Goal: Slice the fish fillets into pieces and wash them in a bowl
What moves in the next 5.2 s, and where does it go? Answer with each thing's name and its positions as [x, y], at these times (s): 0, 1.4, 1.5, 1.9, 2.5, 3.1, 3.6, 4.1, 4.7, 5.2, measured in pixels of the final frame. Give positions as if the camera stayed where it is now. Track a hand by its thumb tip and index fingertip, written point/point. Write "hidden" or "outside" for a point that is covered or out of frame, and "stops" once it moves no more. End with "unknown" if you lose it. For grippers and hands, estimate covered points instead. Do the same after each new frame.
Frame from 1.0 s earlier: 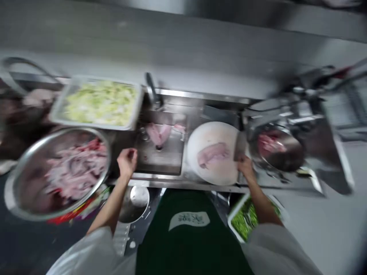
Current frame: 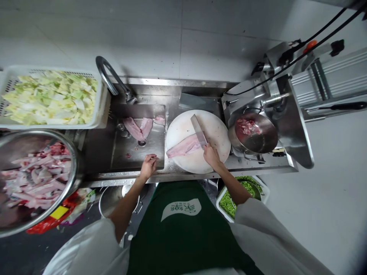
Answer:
steel cleaver: [199, 131] [204, 144] [204, 145] [185, 137] [189, 145] [175, 143] [182, 143] [190, 143] [177, 125] [191, 115]
pink fish fillet: [186, 146] [188, 146] [186, 146] [191, 144] [190, 146] [191, 144] [208, 137] stops
left hand: [155, 161]/[159, 161] [179, 151]/[180, 149] [173, 152]/[173, 152] [173, 151]/[168, 153] [172, 152]/[168, 155] [170, 153]/[167, 156] [169, 162]/[168, 162] [172, 143]/[172, 143] [180, 154]/[181, 156] [177, 153]/[180, 150]
right hand: [204, 148]/[204, 147] [209, 156]/[209, 156] [209, 158]/[210, 159] [191, 152]/[192, 152] [196, 159]/[197, 159] [184, 161]/[185, 160] [189, 157]/[191, 155] [194, 161]/[196, 160] [180, 143]/[182, 142] [193, 133]/[194, 131]

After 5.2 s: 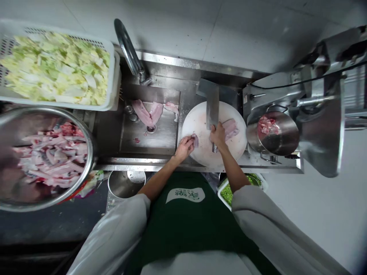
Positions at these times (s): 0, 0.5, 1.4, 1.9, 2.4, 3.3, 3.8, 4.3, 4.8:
steel cleaver: [213, 107] [200, 139] [223, 121] [218, 130] [214, 138] [248, 172] [217, 144] [207, 119] [211, 138]
cut section of fish fillet: hidden hidden hidden hidden hidden [216, 134] [202, 141] stops
left hand: [192, 145]/[196, 142] [188, 146]/[189, 145] [200, 143]/[200, 138] [194, 143]/[196, 140] unknown
right hand: [212, 126]/[213, 125] [203, 157]/[203, 156] [223, 140]/[223, 138] unknown

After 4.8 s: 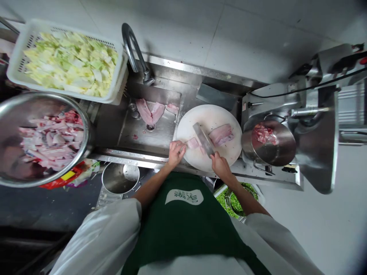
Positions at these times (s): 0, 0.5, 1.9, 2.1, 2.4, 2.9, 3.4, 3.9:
steel cleaver: [204, 140] [200, 147] [181, 137] [196, 148] [216, 140] [197, 132] [202, 125] [200, 135]
cut section of fish fillet: [193, 143] [188, 145] hidden hidden hidden [215, 142] stops
cut section of fish fillet: hidden hidden [217, 139] [221, 133] [197, 142] [194, 143] [191, 143] [189, 145]
left hand: [185, 147]/[185, 146] [190, 148]/[191, 147] [219, 140]/[219, 137] [220, 127]/[215, 122] [196, 137]/[192, 136] [188, 145]/[188, 146] [182, 144]/[183, 144] [179, 143]/[181, 144]
right hand: [211, 157]/[212, 157] [208, 160]/[209, 160] [193, 161]/[189, 155] [200, 157]/[199, 150] [216, 156]/[215, 154] [203, 148]/[202, 149] [202, 148]/[202, 149] [201, 156]/[201, 157]

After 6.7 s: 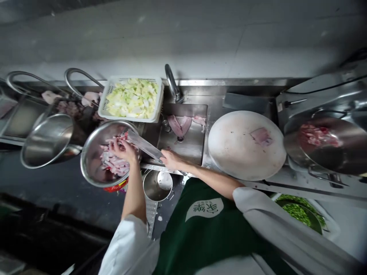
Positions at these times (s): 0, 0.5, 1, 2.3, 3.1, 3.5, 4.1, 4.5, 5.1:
steel cleaver: [144, 146] [263, 165] [275, 172] [237, 137] [241, 153] [233, 139] [235, 137] [234, 136] [234, 139]
pink fish fillet: [261, 137] [261, 137] [253, 138] [229, 147] [230, 150] stops
left hand: [123, 141]/[119, 137] [221, 120]/[222, 119] [252, 137]/[247, 133] [227, 151]/[228, 150] [230, 153]/[231, 152] [221, 150]/[223, 150] [229, 155]/[232, 148] [227, 152]/[228, 148] [230, 155]/[232, 155]
right hand: [162, 157]/[162, 158] [266, 185]/[264, 184] [276, 191]/[271, 192] [241, 153]/[239, 153] [246, 169]/[246, 170] [238, 156]/[236, 153] [238, 153]/[237, 152] [239, 151]/[239, 151] [237, 154]/[235, 154]

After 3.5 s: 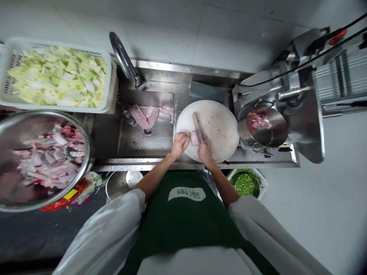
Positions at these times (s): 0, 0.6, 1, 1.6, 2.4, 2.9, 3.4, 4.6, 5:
steel cleaver: [198, 128] [200, 126] [199, 125] [199, 128] [199, 129] [200, 141] hidden [194, 130] [89, 141]
pink fish fillet: [194, 138] [195, 141] [195, 140] [194, 140] [195, 139] [203, 141] [210, 138] [195, 133] [56, 138]
left hand: [188, 140]/[190, 140] [196, 144]/[198, 137] [193, 141]/[194, 137] [196, 143]/[198, 143] [173, 138]/[174, 139] [197, 141]/[199, 141] [198, 141]/[198, 138] [202, 136]/[200, 126] [66, 137]/[56, 130]
right hand: [203, 144]/[202, 141] [203, 141]/[203, 140] [204, 139]/[204, 139] [202, 142]/[201, 142] [203, 146]/[203, 146] [202, 153]/[201, 151] unknown

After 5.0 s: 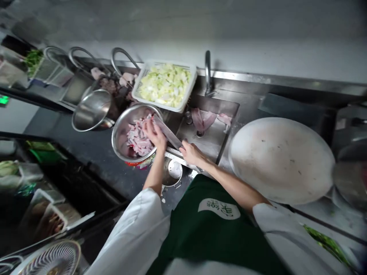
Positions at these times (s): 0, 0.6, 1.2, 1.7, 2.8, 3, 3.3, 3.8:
steel cleaver: [167, 133] [269, 161] [275, 170] [271, 160] [303, 173] [303, 173] [312, 175] [218, 127]
long pink fish fillet: [197, 120] [197, 120] [196, 118] [195, 117] [249, 144] [249, 144] [250, 133] [199, 91]
left hand: [156, 126]/[153, 120] [203, 126]/[202, 127] unknown
right hand: [182, 150]/[183, 151] [264, 177]/[268, 182] [265, 184]/[270, 189] [265, 173]/[265, 178] [299, 191]/[295, 191] [298, 190]/[295, 191] [301, 195]/[300, 194] [220, 151]/[219, 147]

